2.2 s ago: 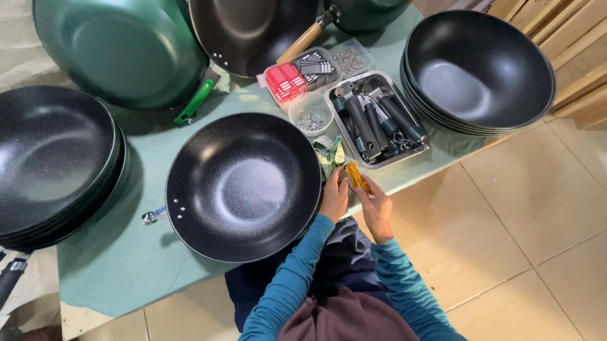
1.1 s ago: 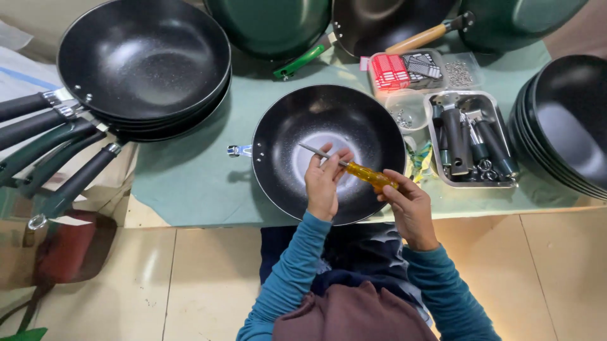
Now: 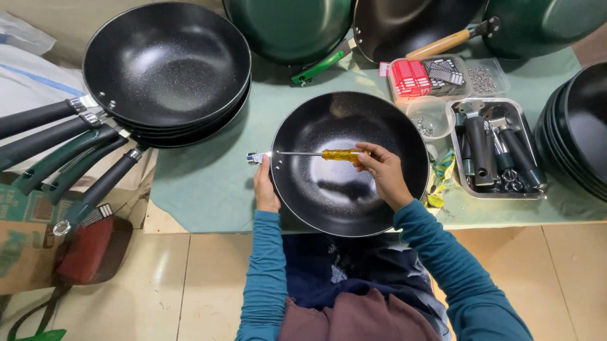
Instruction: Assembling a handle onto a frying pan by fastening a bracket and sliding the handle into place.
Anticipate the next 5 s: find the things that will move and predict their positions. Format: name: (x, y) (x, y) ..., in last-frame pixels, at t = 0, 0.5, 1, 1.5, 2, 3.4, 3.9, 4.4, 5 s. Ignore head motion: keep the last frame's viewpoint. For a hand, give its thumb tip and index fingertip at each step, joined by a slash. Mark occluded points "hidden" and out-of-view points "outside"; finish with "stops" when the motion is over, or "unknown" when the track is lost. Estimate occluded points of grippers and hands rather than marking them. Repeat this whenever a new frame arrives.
right hand: (358, 156)/(358, 144) (357, 155)/(357, 144) (357, 154)/(356, 143) (358, 156)/(356, 139) (359, 151)/(357, 142) (356, 156)/(356, 143) (356, 142)/(353, 138) (356, 153)/(354, 137) (356, 151)/(354, 139)

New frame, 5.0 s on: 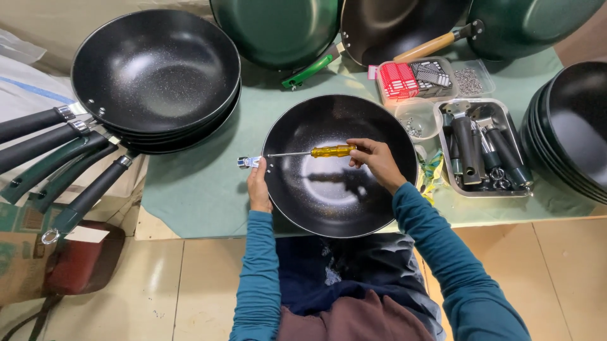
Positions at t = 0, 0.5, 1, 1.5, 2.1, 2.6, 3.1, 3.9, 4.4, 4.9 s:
left hand: (260, 159)/(266, 162) (261, 159)/(265, 158) (259, 160)/(265, 160) (259, 159)/(266, 163) (259, 160)/(267, 164) (249, 167)/(263, 166) (257, 172)/(265, 171) (261, 169)/(261, 172) stops

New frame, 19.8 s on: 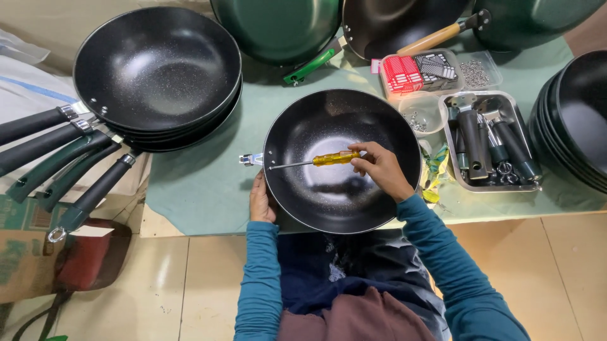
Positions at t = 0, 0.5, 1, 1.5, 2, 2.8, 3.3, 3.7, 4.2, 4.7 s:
yellow-handled screwdriver: (319, 161) (319, 161) (319, 162) (319, 164) (320, 163) (327, 165) (419, 163) (452, 184) (443, 170) hidden
left hand: (264, 172)/(266, 171) (264, 173)/(267, 172) (264, 174)/(266, 171) (263, 174)/(265, 171) (263, 172)/(265, 170) (319, 164)/(310, 156) (414, 171)/(404, 149) (456, 196)/(448, 172) (452, 192)/(438, 172) (390, 207)/(403, 213)
right hand: (354, 161)/(350, 147) (352, 157)/(350, 147) (352, 158)/(350, 151) (351, 162)/(348, 153) (350, 161)/(348, 154) (356, 167)/(355, 159) (447, 194)/(449, 185) (467, 214)/(470, 212) (442, 193)/(450, 186) (420, 138)/(425, 129)

